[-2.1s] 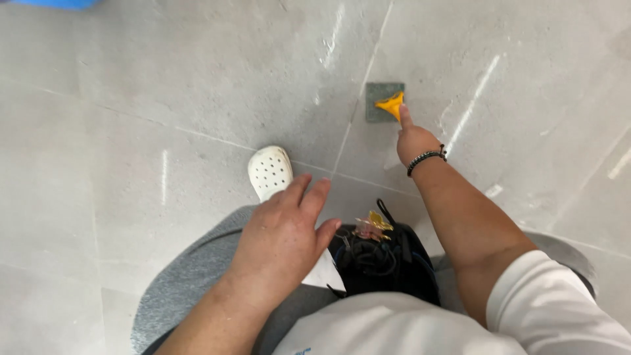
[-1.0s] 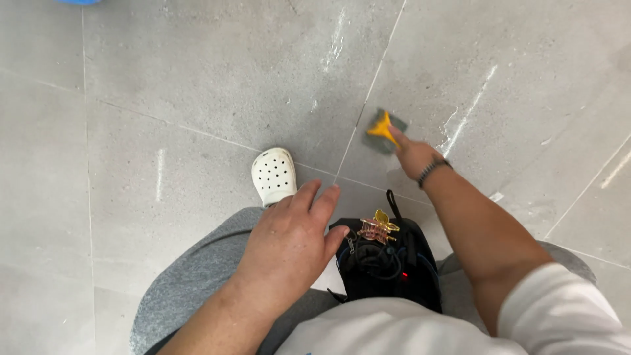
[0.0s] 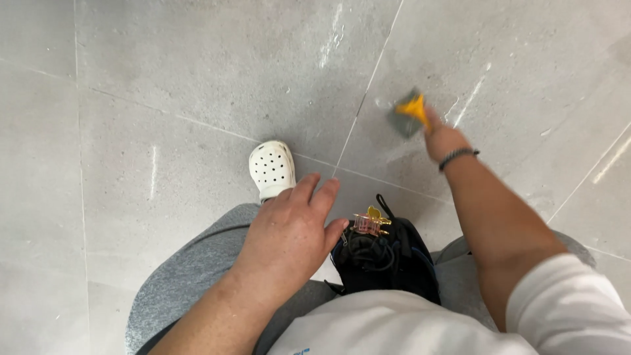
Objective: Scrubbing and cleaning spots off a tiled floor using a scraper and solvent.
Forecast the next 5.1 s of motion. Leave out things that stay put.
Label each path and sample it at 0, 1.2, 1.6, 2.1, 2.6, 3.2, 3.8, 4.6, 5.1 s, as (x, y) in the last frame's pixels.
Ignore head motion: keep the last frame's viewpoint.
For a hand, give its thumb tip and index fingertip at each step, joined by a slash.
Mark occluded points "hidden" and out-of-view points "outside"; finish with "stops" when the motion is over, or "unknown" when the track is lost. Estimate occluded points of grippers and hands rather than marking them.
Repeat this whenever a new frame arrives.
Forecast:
yellow plastic scraper: (416, 109) (381, 115) (375, 122) (420, 84) (422, 106) (430, 128) (447, 81) (401, 156) (552, 108)
gray-green scouring pad: (407, 113) (395, 118) (389, 123) (429, 83) (432, 104) (427, 153) (427, 153) (431, 155) (624, 97)
left hand: (345, 227)/(332, 184) (367, 225)/(358, 181) (365, 225)/(356, 180) (362, 228)/(351, 184) (369, 222)/(359, 178) (370, 223)/(360, 179) (369, 223)/(359, 180) (369, 215)/(360, 172) (355, 237)/(342, 199)
right hand: (425, 132)/(427, 107) (402, 144)/(392, 123) (393, 140)/(389, 129) (427, 109)/(431, 87) (420, 134)/(431, 110) (432, 151)/(445, 126) (439, 115)/(459, 87) (418, 178)/(418, 151) (535, 137)/(562, 109)

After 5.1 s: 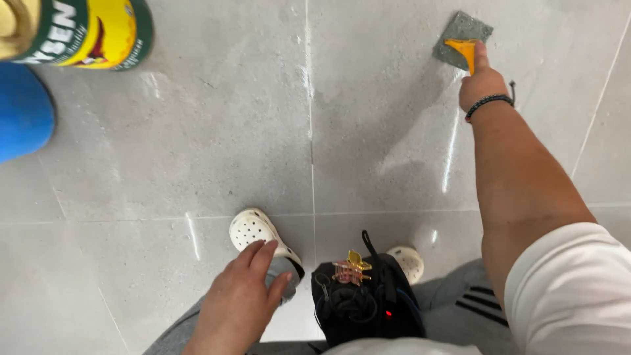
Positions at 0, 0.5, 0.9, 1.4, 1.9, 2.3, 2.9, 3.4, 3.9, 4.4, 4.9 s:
yellow plastic scraper: (465, 51) (459, 42) (466, 45) (449, 52) (452, 191) (393, 213) (540, 212) (542, 235) (542, 214) (498, 232) (492, 218)
gray-green scouring pad: (462, 40) (467, 23) (476, 24) (468, 38) (472, 190) (413, 219) (550, 212) (554, 236) (560, 216) (520, 234) (510, 220)
left hand: (287, 276)/(270, 242) (291, 275)/(275, 241) (289, 277)/(272, 244) (297, 265)/(284, 226) (339, 264)/(335, 225) (336, 261)/(332, 226) (278, 280)/(267, 247) (276, 291)/(262, 260) (282, 285)/(269, 256) (290, 286)/(277, 254) (286, 287)/(271, 257)
right hand: (463, 86)/(476, 47) (462, 80)/(474, 39) (470, 80)/(479, 40) (452, 104)/(461, 70) (448, 227)/(456, 203) (400, 244)/(409, 220) (516, 221)/(554, 213) (509, 237)/(547, 233) (511, 232)/(547, 227) (480, 242)/(518, 238) (471, 233)/(509, 230)

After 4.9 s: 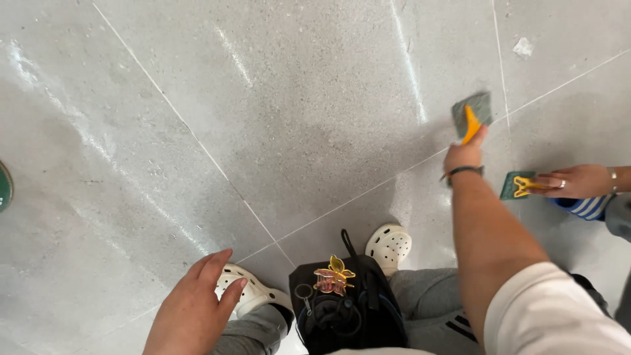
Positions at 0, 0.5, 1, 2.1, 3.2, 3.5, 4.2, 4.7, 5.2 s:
yellow plastic scraper: (472, 124) (475, 109) (517, 107) (433, 138) (496, 109) (480, 119) (504, 102) (441, 134) (332, 195)
gray-green scouring pad: (471, 114) (476, 98) (512, 101) (429, 127) (487, 105) (472, 112) (501, 92) (417, 128) (304, 195)
left hand: (244, 278)/(225, 254) (240, 274)/(224, 246) (241, 275)/(224, 250) (249, 264)/(233, 233) (247, 275)/(234, 246) (247, 270)/(233, 242) (254, 268)/(237, 239) (260, 258)/(247, 225) (251, 256)/(243, 221)
right hand: (457, 149)/(494, 128) (458, 137)/(491, 111) (501, 115)/(501, 118) (425, 158)/(455, 133) (477, 136)/(504, 109) (475, 144)/(503, 114) (491, 126)/(527, 103) (444, 170)/(455, 137) (354, 216)/(336, 204)

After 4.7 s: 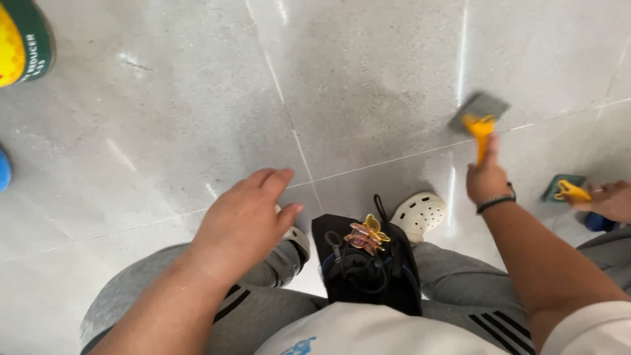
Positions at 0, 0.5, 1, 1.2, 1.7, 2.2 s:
yellow plastic scraper: (480, 131) (354, 166) (400, 1) (435, 49) (398, 56) (477, 106)
gray-green scouring pad: (479, 114) (339, 156) outside outside (380, 38) (504, 103)
left hand: (298, 206)/(287, 170) (290, 203)/(285, 164) (292, 151)/(287, 127) (287, 89)/(279, 69) (161, 215)/(144, 201) (147, 261)/(124, 257)
right hand: (472, 168)/(494, 137) (371, 192)/(355, 176) (393, 50)/outside (439, 89)/(461, 36) (451, 82)/(413, 52) (487, 136)/(485, 107)

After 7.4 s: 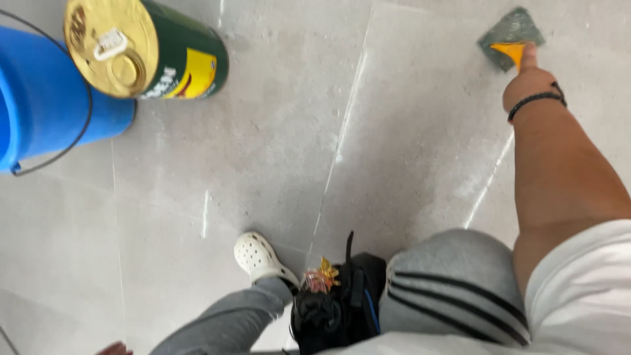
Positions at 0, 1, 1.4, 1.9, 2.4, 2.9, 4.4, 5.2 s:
yellow plastic scraper: (513, 52) (371, 57) (364, 141) (330, 120) (333, 146) (307, 152) (251, 186) (331, 225)
gray-green scouring pad: (512, 38) (355, 49) (352, 126) (324, 106) (330, 129) (302, 136) (252, 180) (328, 214)
left hand: (122, 336)/(120, 336) (118, 220)/(111, 202) (126, 180)/(122, 158) (155, 180)/(155, 155) (166, 177)/(165, 154) (168, 175)/(166, 153) (172, 180)/(170, 156) (171, 180)/(168, 157)
right hand: (519, 87)/(533, 43) (392, 84)/(383, 48) (370, 177)/(381, 142) (334, 158)/(349, 120) (332, 183)/(346, 151) (311, 180)/(317, 149) (266, 207)/(258, 189) (336, 246)/(338, 223)

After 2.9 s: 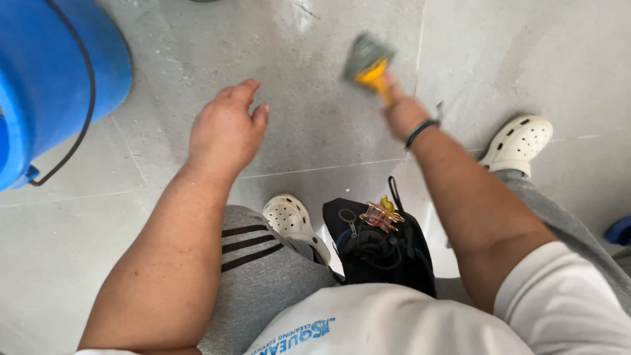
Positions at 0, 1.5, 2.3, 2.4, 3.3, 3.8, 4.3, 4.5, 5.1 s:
yellow plastic scraper: (377, 78) (323, 126) (397, 160) (395, 149) (311, 156) (380, 99) (356, 86) (335, 100) outside
gray-green scouring pad: (367, 61) (315, 121) (392, 149) (390, 139) (301, 150) (352, 99) (308, 95) (319, 83) outside
blue plastic bucket: (47, 79) (47, 79) (47, 79) (47, 79) (47, 79) (47, 79) (0, 166) (4, 154) outside
left hand: (266, 109)/(254, 83) (275, 113)/(262, 86) (271, 115)/(259, 87) (270, 116)/(258, 88) (257, 116)/(242, 89) (87, 103)/outside (107, 137)/(10, 112) (98, 124)/(4, 93) (73, 132)/(19, 122)
right hand: (385, 110)/(389, 72) (346, 146)/(331, 127) (407, 180)/(405, 156) (405, 177)/(402, 154) (323, 168)/(335, 172) (390, 130)/(396, 92) (380, 111)/(372, 78) (358, 126)/(343, 100) outside

